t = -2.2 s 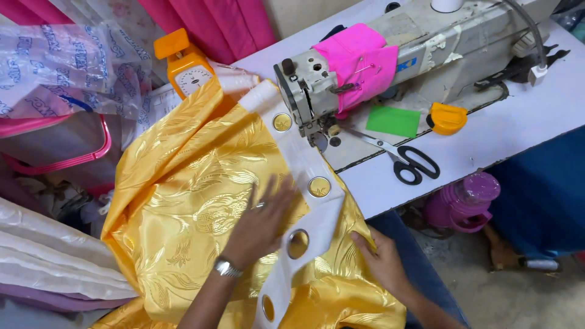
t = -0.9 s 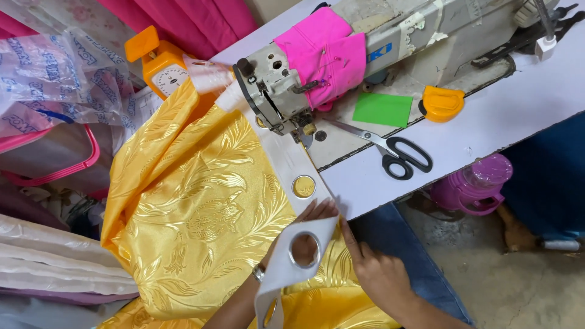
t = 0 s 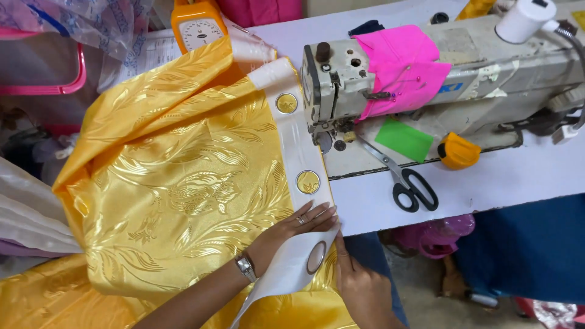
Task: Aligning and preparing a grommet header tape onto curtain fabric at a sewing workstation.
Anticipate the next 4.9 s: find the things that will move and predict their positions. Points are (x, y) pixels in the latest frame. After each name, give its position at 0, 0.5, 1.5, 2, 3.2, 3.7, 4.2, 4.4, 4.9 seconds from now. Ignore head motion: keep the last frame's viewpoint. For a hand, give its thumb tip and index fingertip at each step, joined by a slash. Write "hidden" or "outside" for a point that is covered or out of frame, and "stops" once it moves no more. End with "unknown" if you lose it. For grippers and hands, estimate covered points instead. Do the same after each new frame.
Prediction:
gold floral curtain fabric: (187, 187) (184, 186) (180, 183) (182, 182) (178, 199) (197, 194) (224, 210) (224, 219) (217, 228)
white grommet header tape: (309, 196) (303, 181) (306, 180) (310, 182) (304, 196) (304, 196) (304, 196) (304, 196) (293, 154)
left hand: (321, 245)/(339, 221) (312, 220)/(332, 199) (301, 216)/(324, 179) (301, 219)/(322, 187) (278, 202)/(258, 165) (142, 191)/(106, 170) (125, 213)/(107, 175) (98, 206)/(95, 188) (325, 178)/(291, 180)
right hand: (342, 263)/(338, 235) (341, 246)/(338, 220) (343, 245)/(348, 247) (346, 251)/(349, 245) (340, 250)/(351, 224) unknown

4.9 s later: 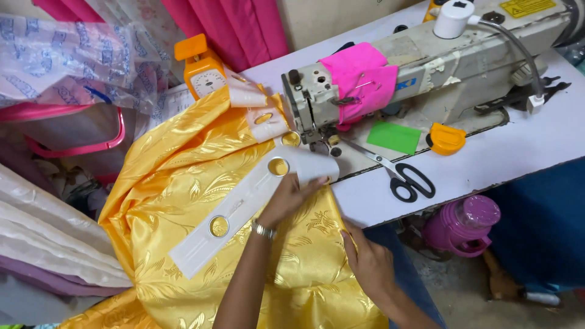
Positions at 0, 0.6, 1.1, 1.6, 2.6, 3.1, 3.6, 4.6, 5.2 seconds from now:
gold floral curtain fabric: (238, 238) (234, 244) (239, 249) (236, 241) (237, 217) (241, 239) (244, 237) (225, 246) (232, 267)
white grommet header tape: (292, 164) (309, 194) (306, 194) (303, 184) (294, 159) (271, 154) (271, 154) (322, 219) (347, 276)
left hand: (324, 181)/(295, 187) (325, 232)/(331, 218) (326, 229)/(335, 204) (319, 214)/(329, 192) (321, 183)/(311, 182) (180, 289)/(160, 278) (159, 234)/(143, 216) (332, 267)/(341, 244) outside
right hand: (345, 238)/(344, 221) (366, 263)/(348, 229) (352, 256)/(347, 229) (350, 245)/(342, 218) (344, 215)/(336, 193) outside/(369, 324) outside/(387, 323) outside outside

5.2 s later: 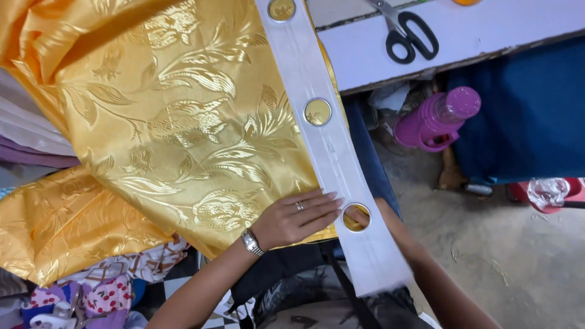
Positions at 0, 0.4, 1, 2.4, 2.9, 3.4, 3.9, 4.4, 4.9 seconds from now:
gold floral curtain fabric: (183, 114) (185, 126) (165, 98) (144, 27) (144, 27) (145, 15) (151, 17) (170, 100) (170, 100)
white grommet header tape: (320, 128) (320, 141) (311, 112) (289, 19) (287, 10) (287, 10) (289, 15) (294, 16) (295, 24)
left hand: (334, 217)/(340, 216) (323, 221)/(331, 218) (321, 235)/(333, 229) (288, 44)/(282, 33) (284, 34)/(281, 25) (275, 34)/(282, 25) (281, 42)/(283, 35) (286, 50)/(291, 38) (278, 37)/(266, 38)
right hand: (341, 210)/(346, 224) (339, 227)/(351, 236) (350, 101)/(353, 86) (313, 41)/(305, 25) (307, 24)/(302, 20) (312, 29)/(301, 24) (317, 41)/(305, 36) (318, 48)/(306, 37) (317, 56)/(308, 39)

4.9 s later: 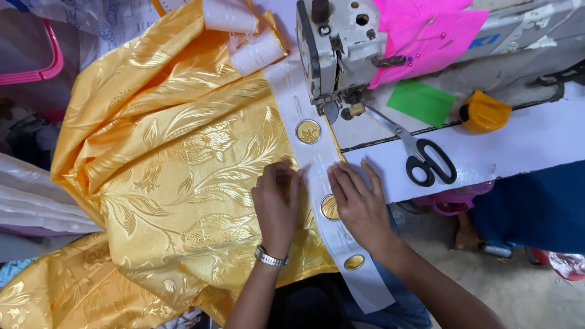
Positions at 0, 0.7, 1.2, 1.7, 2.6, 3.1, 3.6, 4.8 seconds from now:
gold floral curtain fabric: (192, 164) (192, 164) (192, 164) (206, 239) (219, 241) (222, 238) (217, 241) (198, 199)
white grommet header tape: (318, 174) (324, 182) (330, 206) (342, 248) (348, 250) (349, 249) (348, 255) (332, 209)
left hand: (301, 170)/(289, 167) (321, 183)/(324, 172) (312, 190)/(322, 176) (310, 188)/(322, 171) (311, 194)/(325, 176) (312, 195)/(325, 178) (311, 197)/(325, 179) (312, 192)/(323, 175)
right hand: (336, 185)/(328, 172) (354, 201)/(345, 191) (335, 268)/(337, 260) outside/(372, 322) outside outside outside (376, 317)/(383, 310)

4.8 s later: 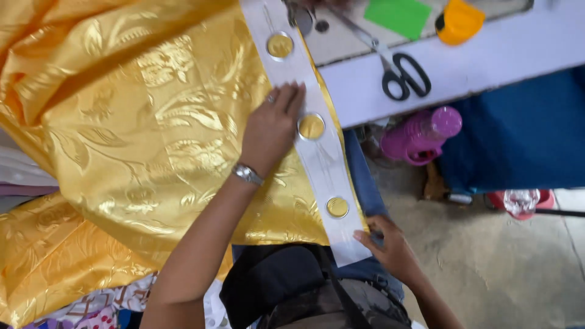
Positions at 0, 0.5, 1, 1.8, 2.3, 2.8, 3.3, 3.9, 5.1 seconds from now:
gold floral curtain fabric: (165, 123) (134, 62) (127, 49) (131, 32) (129, 36) (131, 49) (139, 50) (152, 57) (152, 60)
white grommet header tape: (311, 128) (295, 86) (291, 77) (292, 73) (294, 75) (298, 84) (300, 81) (294, 79) (294, 80)
left hand: (290, 108)/(301, 85) (268, 105)/(287, 54) (269, 91)/(296, 44) (271, 89)/(294, 56) (269, 91)/(288, 60) (289, 128)/(297, 67) (289, 69)/(298, 64) (273, 72)/(301, 56) (291, 105)/(303, 76)
right hand: (356, 236)/(363, 231) (320, 79)/(310, 73) (314, 71)/(315, 66) (309, 64)/(320, 74) (308, 65)/(318, 72) (314, 74)/(319, 61) (324, 70)/(321, 60) (326, 130)/(327, 116) (346, 147)/(332, 127)

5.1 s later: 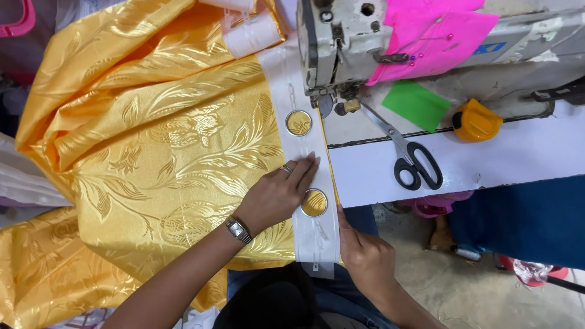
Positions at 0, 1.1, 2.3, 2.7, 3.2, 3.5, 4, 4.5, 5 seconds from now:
gold floral curtain fabric: (178, 151) (174, 169) (183, 156) (180, 160) (176, 156) (178, 153) (178, 149) (179, 150) (178, 155)
left hand: (302, 184)/(317, 161) (282, 197)/(307, 155) (305, 176)/(317, 164) (301, 181)/(316, 164) (315, 171)/(316, 150) (309, 161)/(326, 149) (323, 157)/(329, 157) (322, 159)/(327, 159) (309, 185)/(322, 165)
right hand: (351, 227)/(339, 210) (356, 229)/(338, 216) (366, 233)/(335, 217) (365, 231)/(335, 216) (359, 231)/(336, 218) (367, 237)/(335, 217) stops

